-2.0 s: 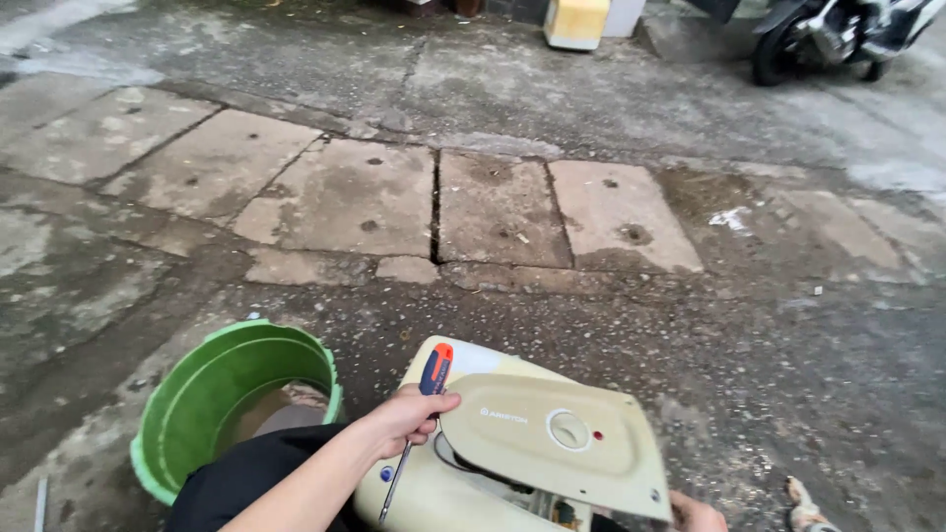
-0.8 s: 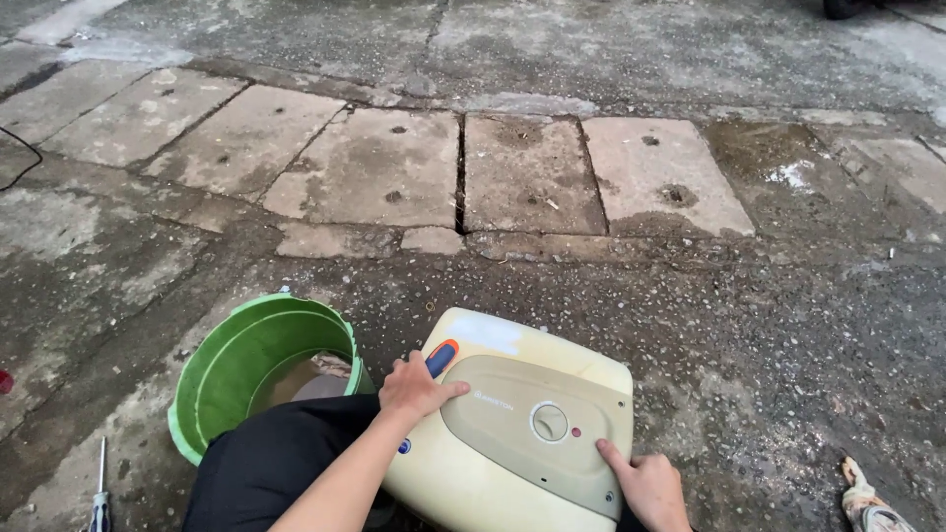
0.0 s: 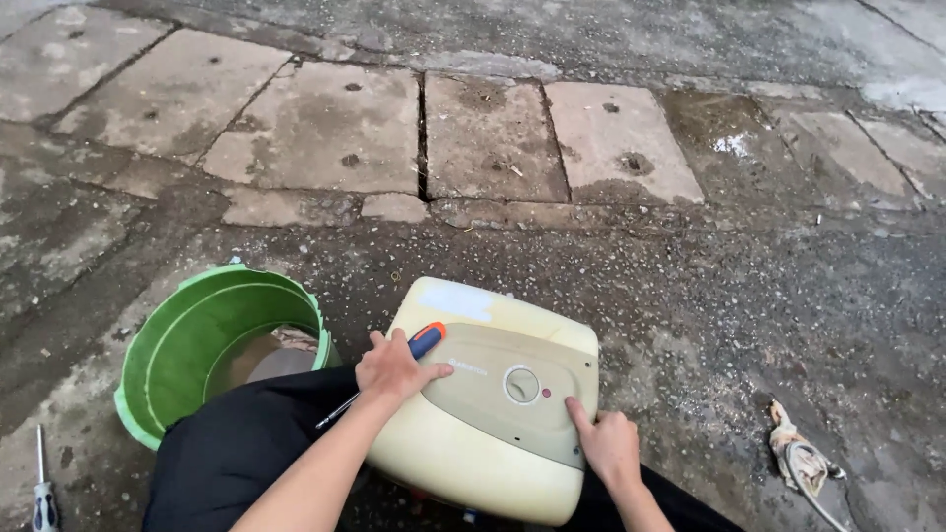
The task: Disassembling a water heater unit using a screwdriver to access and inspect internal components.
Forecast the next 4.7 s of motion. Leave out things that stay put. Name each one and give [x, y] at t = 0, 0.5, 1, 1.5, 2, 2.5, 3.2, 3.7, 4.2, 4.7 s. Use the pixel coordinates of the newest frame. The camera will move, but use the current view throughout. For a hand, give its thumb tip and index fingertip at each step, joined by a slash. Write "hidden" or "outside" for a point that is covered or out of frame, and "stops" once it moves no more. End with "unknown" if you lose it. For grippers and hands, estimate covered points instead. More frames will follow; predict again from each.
orange and blue screwdriver: [399, 362] [419, 331] [411, 301] [411, 303] [415, 301] [423, 295] [437, 302] [501, 338] [554, 376] [563, 393]
beige heater cover panel: [511, 390] [498, 369] stops
left hand: [451, 370]/[400, 347] [445, 334]/[417, 333] [427, 308]/[407, 307] [429, 308]/[408, 313] [431, 311]/[416, 315] [428, 312]/[431, 304] [442, 320]/[442, 318] [511, 321]/[516, 352] [568, 385]/[556, 405] [575, 406]/[556, 418]
right hand: [572, 405]/[589, 440] [569, 357]/[572, 370] [545, 378]/[547, 354] [543, 368]/[551, 353] [556, 349]/[554, 340] [588, 455]/[587, 444] [576, 457]/[573, 431] [576, 455]/[572, 444] stops

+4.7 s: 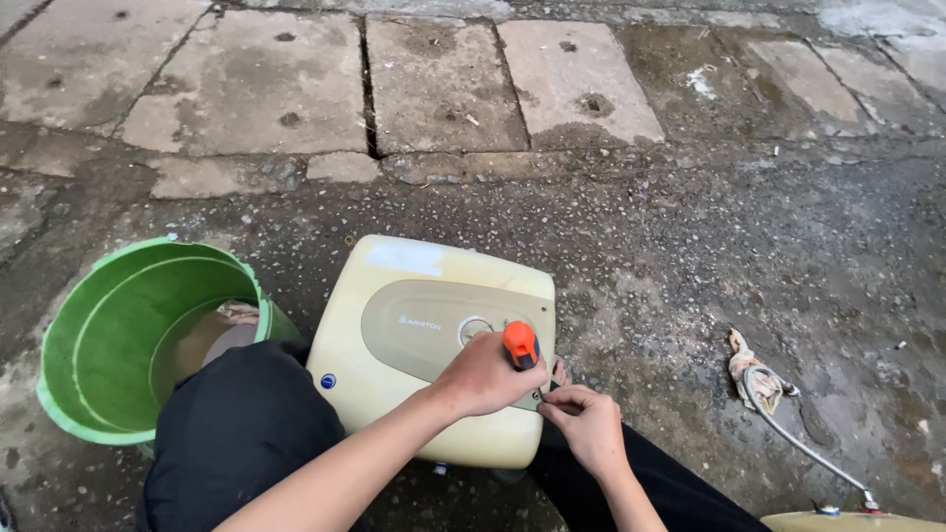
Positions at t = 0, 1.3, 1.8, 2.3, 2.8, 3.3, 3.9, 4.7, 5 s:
orange and blue screwdriver: [525, 359] [571, 352] [586, 351] [576, 351] [571, 354] [575, 356] [565, 356] [567, 357] [577, 364]
left hand: [537, 372]/[519, 385] [570, 384]/[562, 366] [563, 375]/[558, 363] [567, 373]/[562, 359] [576, 378]/[582, 350] [572, 378]/[575, 354] [557, 378]/[574, 358] [568, 379]/[585, 332] [574, 382]/[576, 345]
right hand: [546, 412]/[545, 405] [566, 377]/[565, 330] [569, 366]/[600, 317] [576, 366]/[594, 314] [584, 371]/[585, 329] [587, 368]/[587, 333] [595, 373]/[581, 335] [586, 377]/[585, 344] [576, 366]/[607, 367]

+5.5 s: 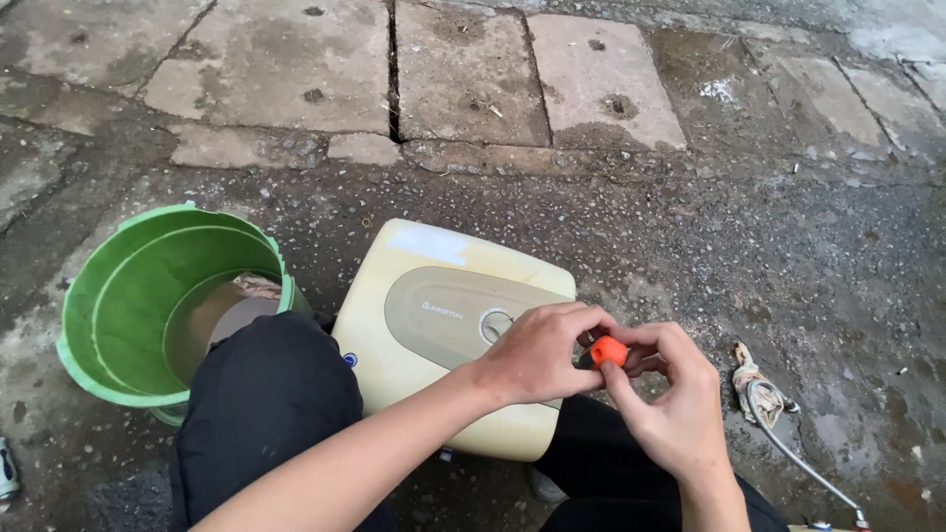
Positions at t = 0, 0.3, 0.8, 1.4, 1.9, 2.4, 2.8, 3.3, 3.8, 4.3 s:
orange and blue screwdriver: [600, 355] [606, 358] [618, 363] [626, 367] [620, 355] [614, 363] [614, 360] [621, 364] [612, 355] [617, 357]
left hand: [603, 375]/[613, 339] [610, 385]/[622, 347] [612, 388]/[625, 349] [625, 389]/[622, 361] [616, 374]/[617, 352] [607, 383]/[625, 332] [615, 385]/[613, 356] [609, 384]/[604, 358] [600, 380]/[628, 341] [605, 386]/[615, 348]
right hand: [612, 372]/[615, 341] [602, 362]/[647, 369] [607, 363]/[642, 364] [635, 382]/[637, 338] [639, 381]/[631, 339] [626, 383]/[625, 338] [623, 378]/[632, 339] [631, 384]/[628, 339] [618, 373]/[623, 338] [607, 361]/[634, 344]

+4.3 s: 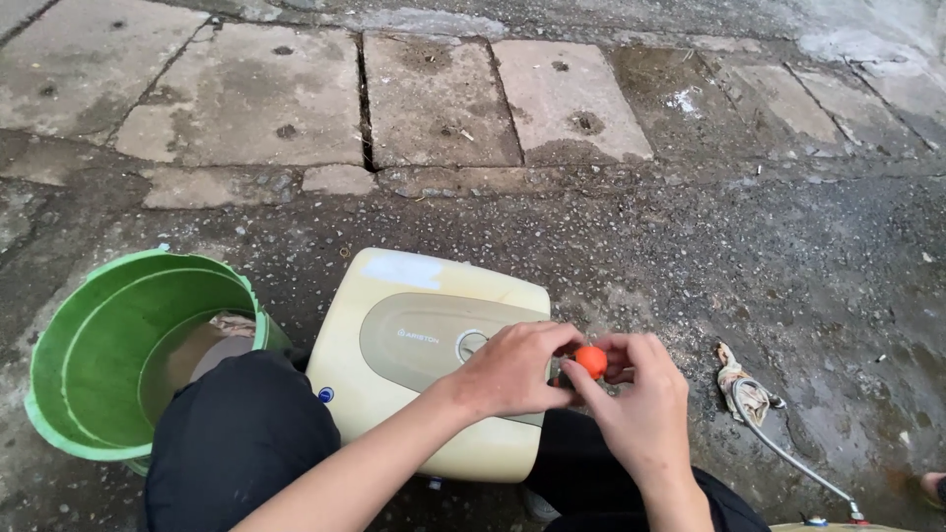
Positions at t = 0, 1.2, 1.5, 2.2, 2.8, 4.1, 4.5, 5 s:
orange and blue screwdriver: [582, 365] [578, 372] [588, 371] [585, 376] [584, 371] [585, 378] [583, 324] [408, 226]
left hand: [573, 395]/[579, 357] [579, 398]/[585, 347] [576, 403]/[591, 337] [568, 401]/[580, 367] [584, 407]/[586, 368] [582, 396]/[576, 366] [590, 356]/[580, 324] [431, 229]/[436, 247]
right hand: [574, 370]/[598, 351] [575, 382]/[600, 361] [585, 372]/[601, 363] [588, 382]/[583, 348] [590, 379]/[600, 360] [647, 345]/[621, 348] [610, 341]/[603, 317] [496, 347]/[488, 338]

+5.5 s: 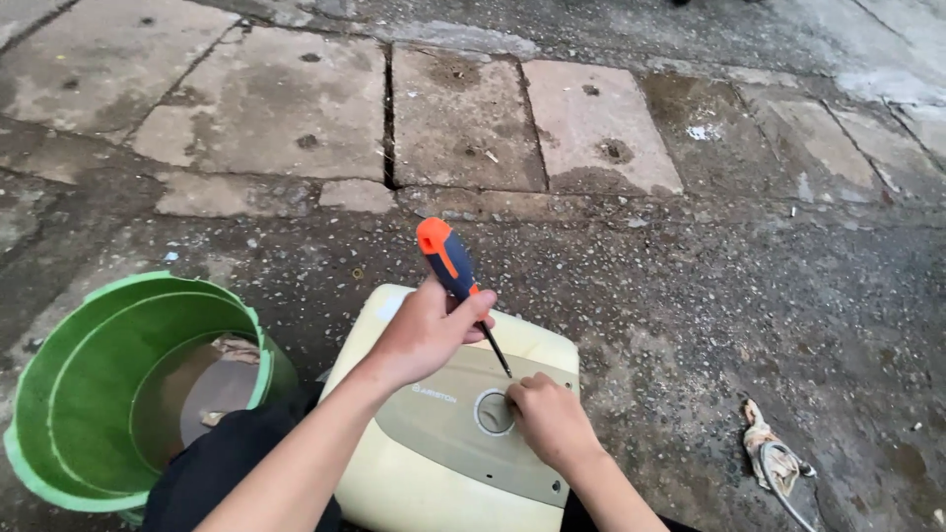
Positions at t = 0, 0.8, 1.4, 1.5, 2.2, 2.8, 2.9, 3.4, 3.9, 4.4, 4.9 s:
orange and blue screwdriver: [461, 287] [461, 287] [467, 289] [468, 290] [470, 291] [581, 341] [586, 345] [587, 353] [582, 352] [566, 345] [568, 346]
left hand: [485, 301]/[482, 314] [485, 301]/[476, 309] [493, 305]/[484, 313] [494, 305]/[483, 311] [496, 306]/[483, 309] [603, 357]/[578, 347] [610, 362]/[582, 351] [604, 369]/[582, 356] [591, 367]/[571, 360] [588, 360]/[562, 361] [591, 360]/[563, 363]
right hand: [520, 410]/[518, 410] [521, 418]/[516, 414] [581, 385]/[581, 378] [580, 387]/[579, 381] [581, 376]/[579, 383] [606, 402]/[588, 387] [612, 394]/[596, 377] [635, 385]/[612, 357] [620, 379]/[602, 348] [586, 399]/[579, 393] [562, 395]/[562, 388]

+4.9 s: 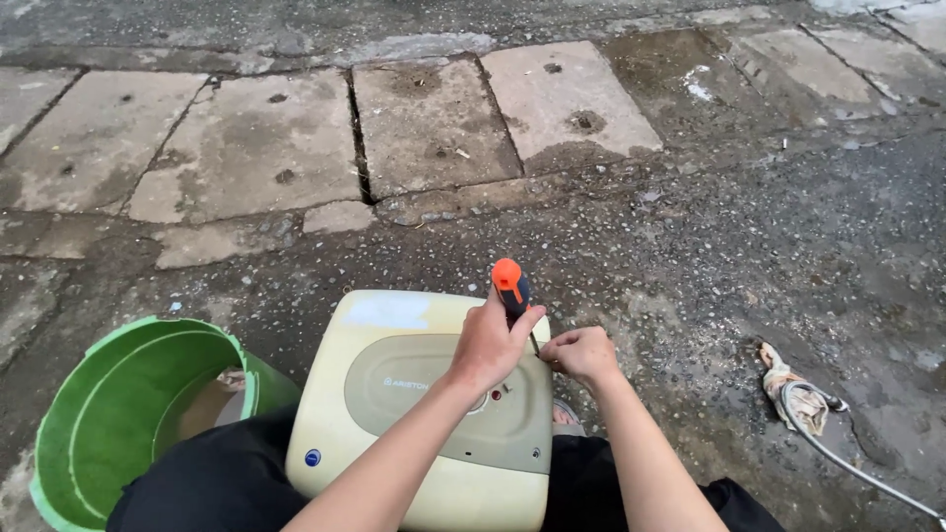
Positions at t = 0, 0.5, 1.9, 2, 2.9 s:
orange and blue screwdriver: [516, 300] [502, 288] [552, 303] [550, 300] [542, 288]
left hand: [538, 308]/[516, 318] [522, 296]/[504, 301] [562, 331]/[551, 310] [562, 328]/[550, 310] [549, 309]/[551, 273]
right hand: [547, 355]/[546, 349] [541, 355]/[546, 353] [579, 309]/[562, 256] [569, 310]/[556, 258] [562, 290]/[544, 252]

